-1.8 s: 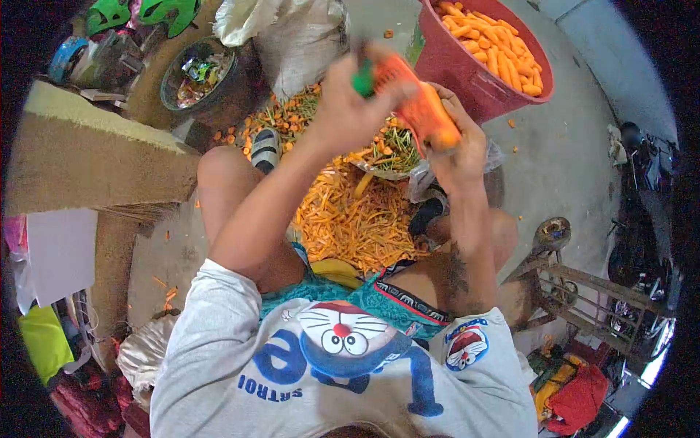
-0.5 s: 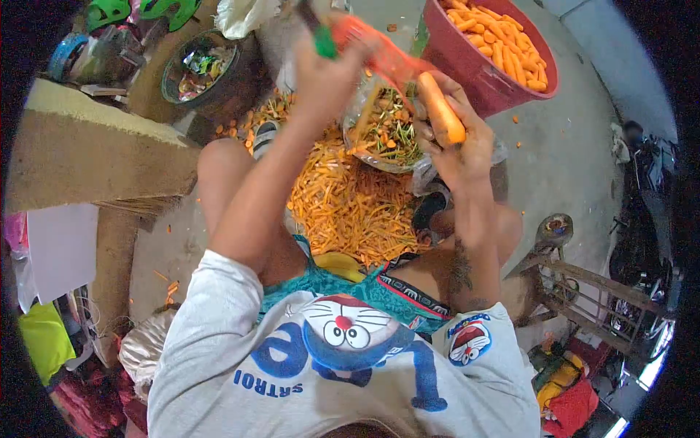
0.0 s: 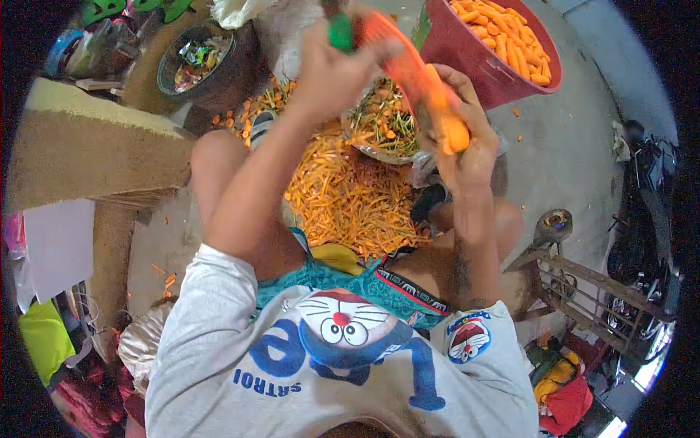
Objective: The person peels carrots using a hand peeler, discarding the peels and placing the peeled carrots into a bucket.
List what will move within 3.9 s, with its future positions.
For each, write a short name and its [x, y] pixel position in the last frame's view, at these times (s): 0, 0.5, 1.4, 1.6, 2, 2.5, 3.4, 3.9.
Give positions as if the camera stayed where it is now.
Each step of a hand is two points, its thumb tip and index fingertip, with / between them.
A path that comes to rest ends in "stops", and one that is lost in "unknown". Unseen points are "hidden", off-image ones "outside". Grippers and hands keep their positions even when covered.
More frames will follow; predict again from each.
orange-red hand peeler: [398, 57] [376, 35] [391, 45] [379, 43] [358, 132] [397, 130] [352, 112] [330, 94]
green-handled knife: [337, 22] [309, 13] [326, 20] [337, 27] [380, 82] [418, 86] [373, 64] [339, 45]
carrot: [447, 113] [446, 102] [449, 115] [448, 101] [451, 110] [442, 88] hidden hidden
left hand: [396, 45]/[386, 40] [369, 23]/[358, 23] [383, 37]/[374, 32] [375, 34]/[365, 24] [371, 101]/[364, 90] [399, 96]/[397, 82] [356, 81]/[355, 67] [334, 64]/[327, 49]
right hand: [460, 88]/[443, 67] [466, 99]/[435, 78] [466, 94]/[437, 77] [466, 92]/[439, 80] [464, 94]/[439, 85] [445, 87]/[434, 90] [378, 430]/[365, 415] [361, 417]/[350, 386]

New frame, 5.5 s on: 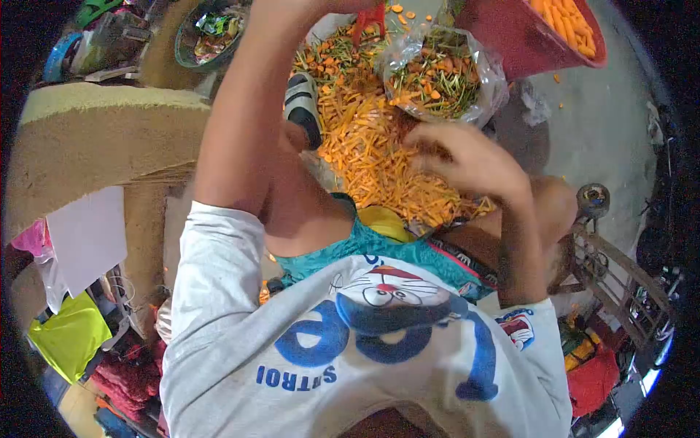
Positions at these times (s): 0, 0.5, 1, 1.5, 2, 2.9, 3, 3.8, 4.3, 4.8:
orange-red hand peeler: hidden [335, 27] [326, 27] outside [494, 24] outside outside [517, 49] outside [512, 54]
green-handled knife: hidden outside outside outside outside outside outside outside outside [457, 5]
carrot with short stem stub: hidden hidden hidden [530, 12] [516, 72] [523, 65] [527, 62] [533, 80] [527, 70] [534, 73]

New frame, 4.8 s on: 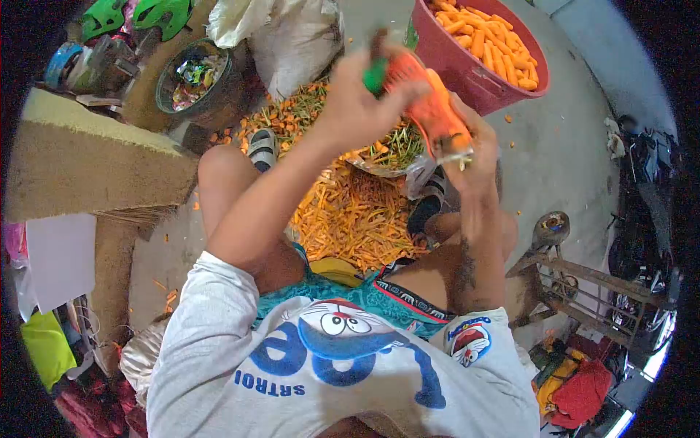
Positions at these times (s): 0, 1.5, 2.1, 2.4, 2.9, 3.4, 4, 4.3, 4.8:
orange-red hand peeler: [424, 101] [423, 103] [376, 53] [345, 30] [352, 142] hidden hidden hidden [347, 129]
green-handled knife: [376, 66] [370, 68] [308, 31] [286, 17] [378, 94] [392, 82] [408, 98] [409, 96] [376, 76]
carrot with short stem stub: [450, 114] [451, 120] [442, 114] [439, 124] [448, 120] [436, 105] [428, 113] [429, 113] [421, 113]
left hand: [405, 65]/[393, 58] [406, 69]/[396, 62] [371, 42]/[360, 36] [341, 26]/[333, 21] [365, 109]/[363, 96] [374, 95]/[368, 73] [380, 106]/[371, 91] [385, 105]/[375, 87] [363, 96]/[356, 81]
right hand: [462, 98]/[430, 88] [461, 97]/[432, 88] [459, 106]/[422, 98] [456, 110]/[424, 101] [447, 111]/[442, 107] [457, 96]/[422, 96] [446, 103]/[411, 102] [441, 105]/[420, 110] [427, 105]/[407, 112]

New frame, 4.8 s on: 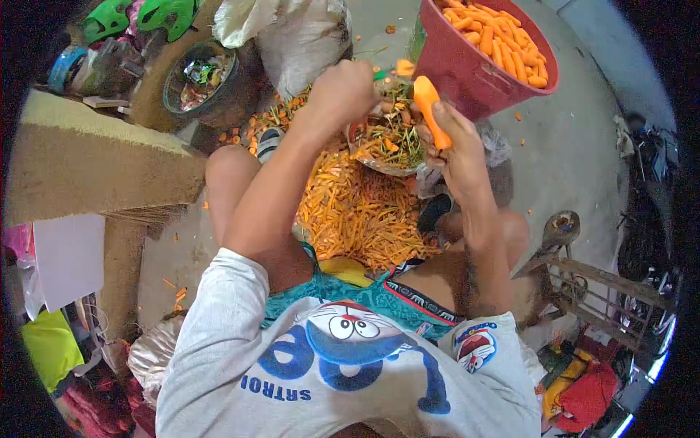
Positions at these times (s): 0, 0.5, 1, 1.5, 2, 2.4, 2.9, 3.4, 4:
orange-red hand peeler: [357, 128] [369, 120] [373, 146] [338, 105] [301, 94] [295, 99] [317, 93] hidden hidden
green-handled knife: [385, 73] [389, 69] [406, 98] [349, 55] [309, 40] [305, 43] [324, 41] [386, 78] [413, 81]
small carrot with green stalks: hidden hidden hidden hidden hidden hidden [429, 75] [459, 77] [449, 78]
left hand: [372, 95]/[365, 79] [371, 88]/[363, 73] [373, 105]/[373, 90] [336, 73]/[332, 61] [296, 61]/[292, 52] [291, 63]/[289, 54] [313, 64]/[313, 53] [360, 95]/[356, 79] [390, 93]/[383, 75]
right hand: [438, 103]/[417, 111] [433, 107]/[425, 102] [426, 114]/[432, 108] [516, 34]/[485, 27] [384, 139]/[380, 125] [396, 148]/[392, 136] [424, 74]/[418, 77] [476, 77]/[470, 74] [466, 80]/[458, 80]

